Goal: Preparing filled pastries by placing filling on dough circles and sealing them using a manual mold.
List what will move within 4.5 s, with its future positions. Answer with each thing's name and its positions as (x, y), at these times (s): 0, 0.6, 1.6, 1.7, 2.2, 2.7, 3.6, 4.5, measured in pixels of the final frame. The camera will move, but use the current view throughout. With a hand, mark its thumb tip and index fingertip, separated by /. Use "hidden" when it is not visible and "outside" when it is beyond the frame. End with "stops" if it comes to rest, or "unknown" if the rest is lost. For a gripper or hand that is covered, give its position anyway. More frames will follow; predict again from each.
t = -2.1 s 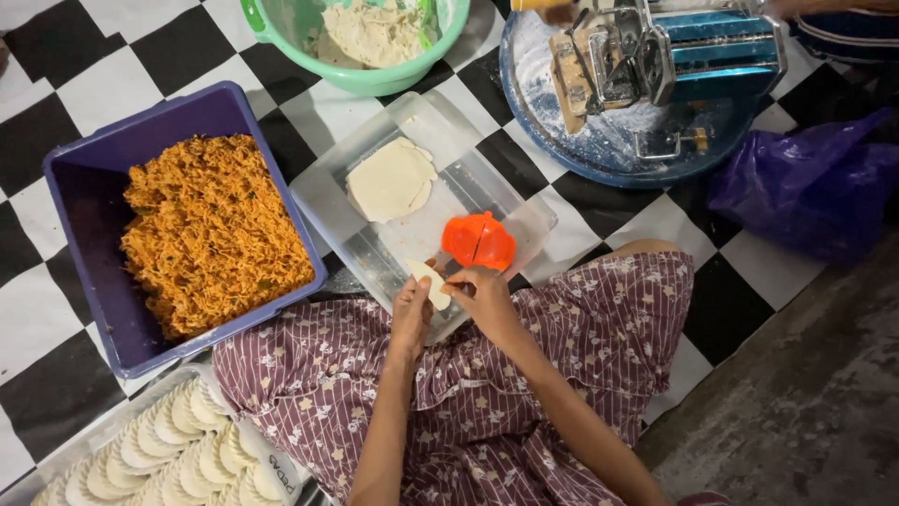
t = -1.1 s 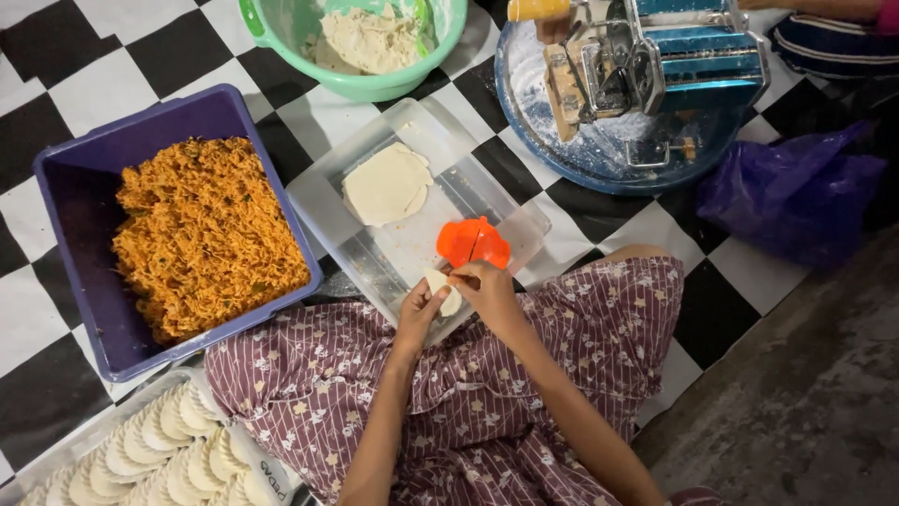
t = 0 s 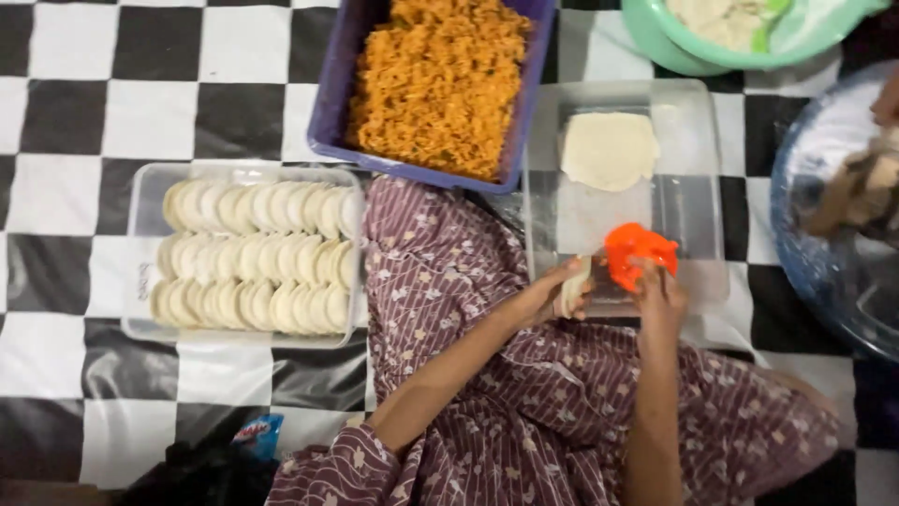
crimped half-moon pastry: (575, 287) (261, 294) (303, 271) (303, 270) (306, 265) (323, 256) hidden hidden
orange plastic pastry mold: (639, 256) (635, 268) (641, 272) (640, 271) (640, 271) (654, 274) (668, 279) (668, 279)
flat round dough sheet: (608, 150) (608, 150) (608, 150) (608, 150) (608, 150) (608, 150) (619, 169) (623, 177)
left hand: (579, 260)/(587, 271) (269, 287)/(273, 270) (318, 267)/(313, 257) (316, 265)/(312, 255) (320, 261)/(315, 255) (308, 244)/(314, 234) (558, 254)/(565, 245) (557, 278)/(563, 276)
right hand: (648, 265)/(640, 265) (660, 297)/(653, 292) (650, 304)/(643, 299) (650, 304)/(643, 299) (647, 302)/(640, 298) (656, 314)/(652, 305) (619, 176)/(623, 124) (654, 169)/(645, 151)

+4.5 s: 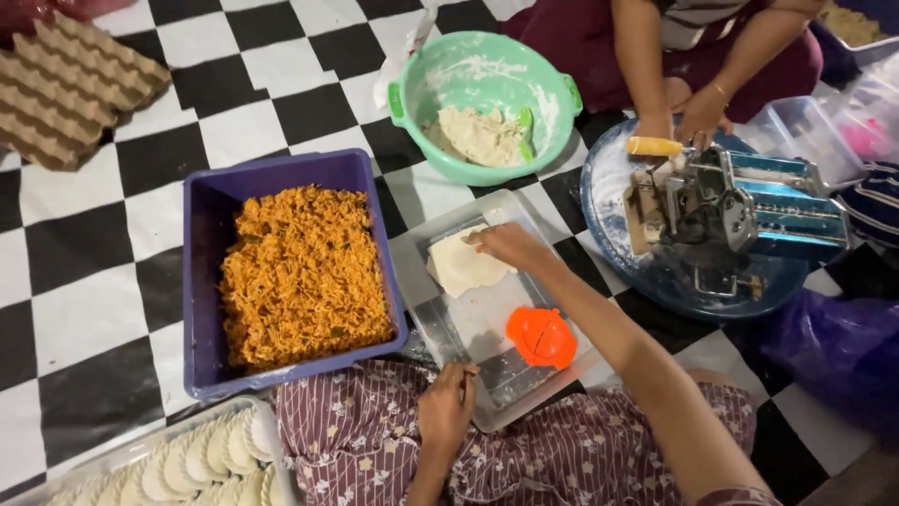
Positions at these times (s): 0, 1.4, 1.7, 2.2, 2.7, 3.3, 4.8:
flat round dough sheet: (468, 261) (514, 350) (510, 359) (520, 371) (525, 362) (531, 382) (545, 391)
left hand: (463, 375)/(467, 371) (486, 340)/(495, 333) (493, 360)/(489, 353) (478, 374)/(484, 370) (471, 354)/(482, 345) (501, 368)/(500, 352) (469, 383)/(510, 369)
right hand: (484, 251)/(471, 240) (532, 308)/(525, 304) (524, 324)/(522, 321) (541, 329)/(536, 328) (544, 341)/(542, 340) (535, 342)/(535, 351) (529, 373)/(529, 378)

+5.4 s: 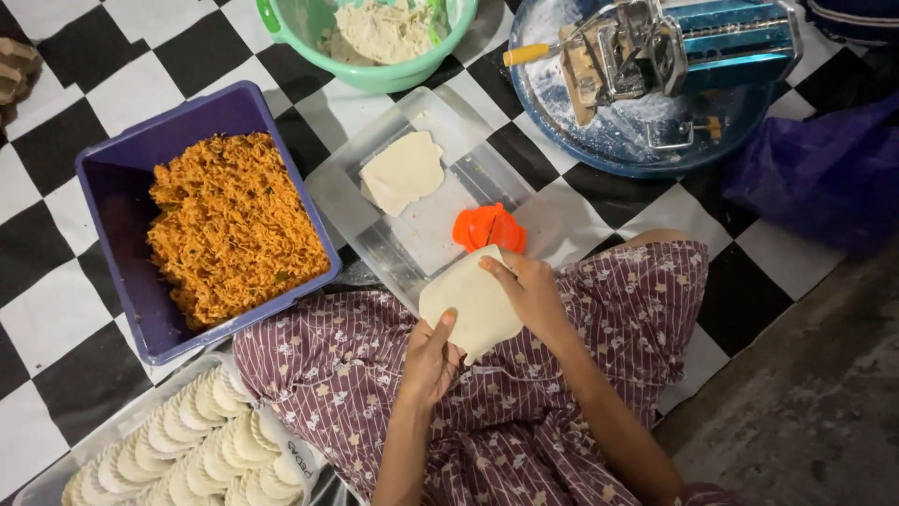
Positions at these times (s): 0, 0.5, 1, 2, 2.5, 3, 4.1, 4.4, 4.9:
orange plastic pastry mold: (489, 229) (489, 229) (489, 229) (489, 229) (489, 229) (489, 229) (489, 229) (464, 219) (427, 204)
flat round dough sheet: (472, 304) (475, 308) (471, 299) (481, 296) (479, 340) (480, 301) (486, 250) (479, 240) (466, 236)
left hand: (445, 317)/(452, 308) (470, 348)/(463, 321) (439, 309)/(447, 309) (445, 300)/(461, 288) (405, 302)/(457, 298) (483, 306)/(477, 295) (473, 226)/(454, 243) (456, 226)/(445, 232) (442, 216)/(445, 217)
right hand: (480, 263)/(497, 288) (483, 257)/(496, 282) (487, 261)/(493, 282) (496, 249)/(497, 260) (492, 271)/(506, 289) (512, 260)/(503, 270) (507, 222)/(512, 221) (502, 221)/(502, 217) (484, 194)/(479, 211)

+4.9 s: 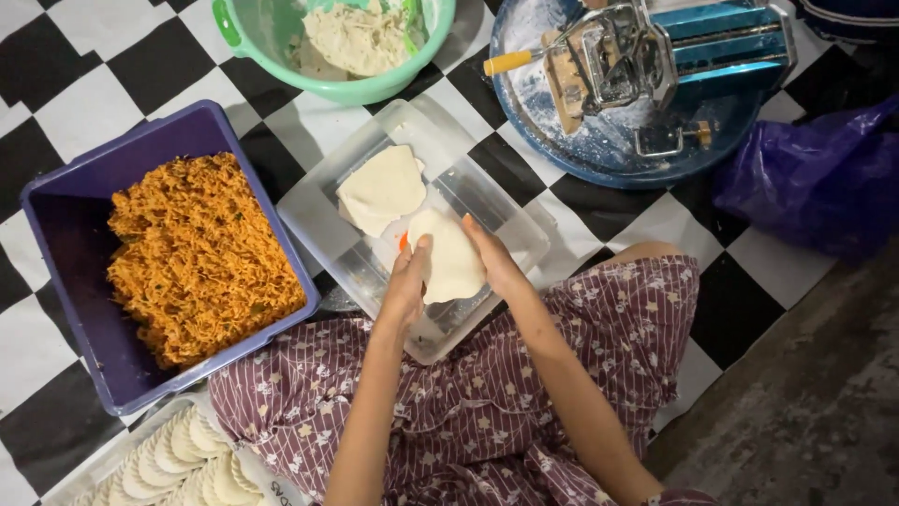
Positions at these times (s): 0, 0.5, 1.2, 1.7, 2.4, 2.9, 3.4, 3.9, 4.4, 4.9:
orange plastic pastry mold: (406, 243) (408, 236) (411, 227) (407, 228) (376, 250) (360, 261) (351, 258) (336, 254) (322, 250) (314, 258)
flat round dough sheet: (447, 256) (431, 254) (434, 255) (437, 259) (423, 287) (441, 276) (432, 261) (402, 273) stops
pinch of orange shredded filling: hidden hidden hidden hidden hidden hidden hidden (247, 270) (383, 266) (381, 269)
left hand: (421, 237)/(424, 235) (409, 251)/(405, 249) (403, 260)/(400, 262) (383, 251)/(409, 256) (394, 266)/(400, 260) (409, 265)/(425, 266) (398, 267)/(410, 259) (363, 267)/(384, 256) (366, 267)/(377, 253) (363, 269)/(376, 254)
right hand: (465, 213)/(459, 227) (450, 230)/(458, 224) (456, 232)/(460, 228) (463, 235)/(466, 230) (378, 217)/(364, 200) (255, 305)/(245, 295) (236, 264)/(232, 264) (243, 250)/(241, 250) (388, 269)/(367, 256) (393, 264)/(372, 267)

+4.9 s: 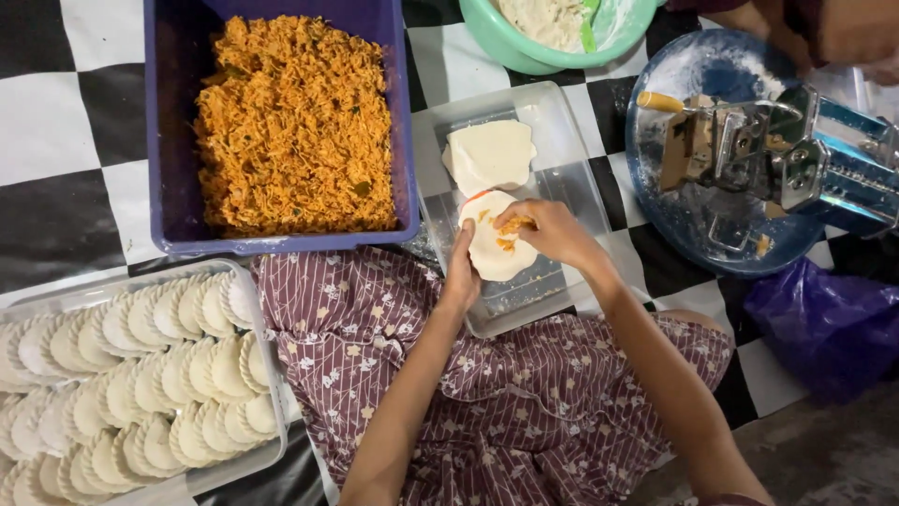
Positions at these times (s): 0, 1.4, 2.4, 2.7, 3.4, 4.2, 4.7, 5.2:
pinch of orange shredded filling: (508, 232) (496, 229) (497, 239) (497, 250) (503, 238) (509, 242) (501, 240) (509, 242)
left hand: (469, 222)/(474, 213) (469, 229)/(471, 219) (471, 220)/(473, 213) (474, 219)/(481, 214) (477, 217)/(490, 219) stops
right hand: (523, 233)/(500, 226) (366, 196)/(351, 189) (523, 239)/(505, 232) (509, 237)/(486, 227) (524, 236)/(512, 224) (550, 235)/(530, 241) (533, 248)/(514, 252) (568, 246)/(552, 229)

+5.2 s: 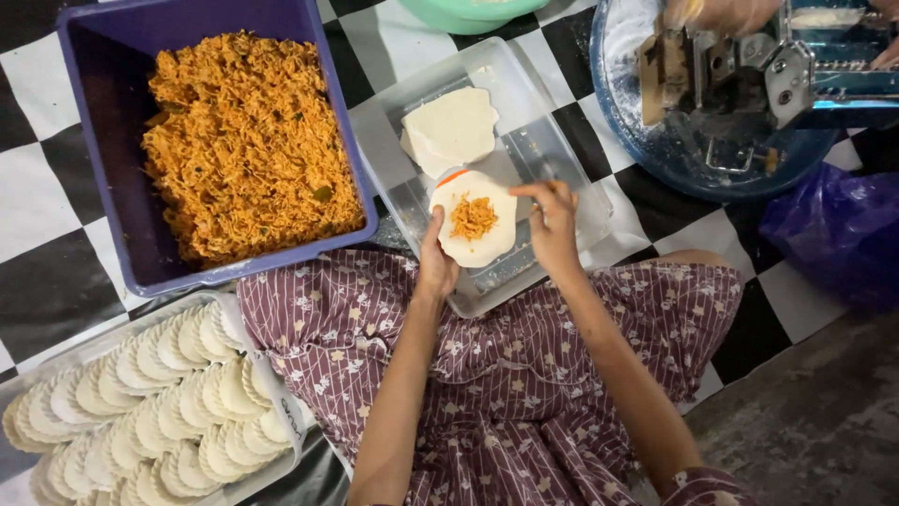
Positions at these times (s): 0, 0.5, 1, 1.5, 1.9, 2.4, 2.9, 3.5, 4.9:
orange plastic pastry mold: (451, 176) (455, 180) (471, 186) (483, 190) (498, 201) (491, 238) (514, 226) (486, 248) (466, 240)
flat round dough sheet: (473, 221) (467, 222) (483, 231) (489, 235) (497, 249) (483, 265) (511, 214) (489, 215) (482, 274)
pinch of orange shredded filling: (473, 218) (470, 221) (481, 228) (485, 234) (494, 243) hidden hidden hidden hidden
left hand: (434, 202)/(455, 199) (439, 204)/(458, 201) (447, 210)/(465, 207) (454, 211)/(471, 212) (468, 223)/(473, 217) (458, 206)/(482, 210) (464, 206)/(486, 214) (500, 259)/(481, 233) (479, 234)/(466, 224)
right hand: (534, 210)/(511, 197) (488, 208)/(471, 199) (529, 203)/(506, 203) (517, 210)/(512, 205) (515, 217)/(514, 190) (516, 265)/(498, 233) (520, 239)/(531, 218) (526, 211)/(515, 208) (498, 247)/(491, 237)

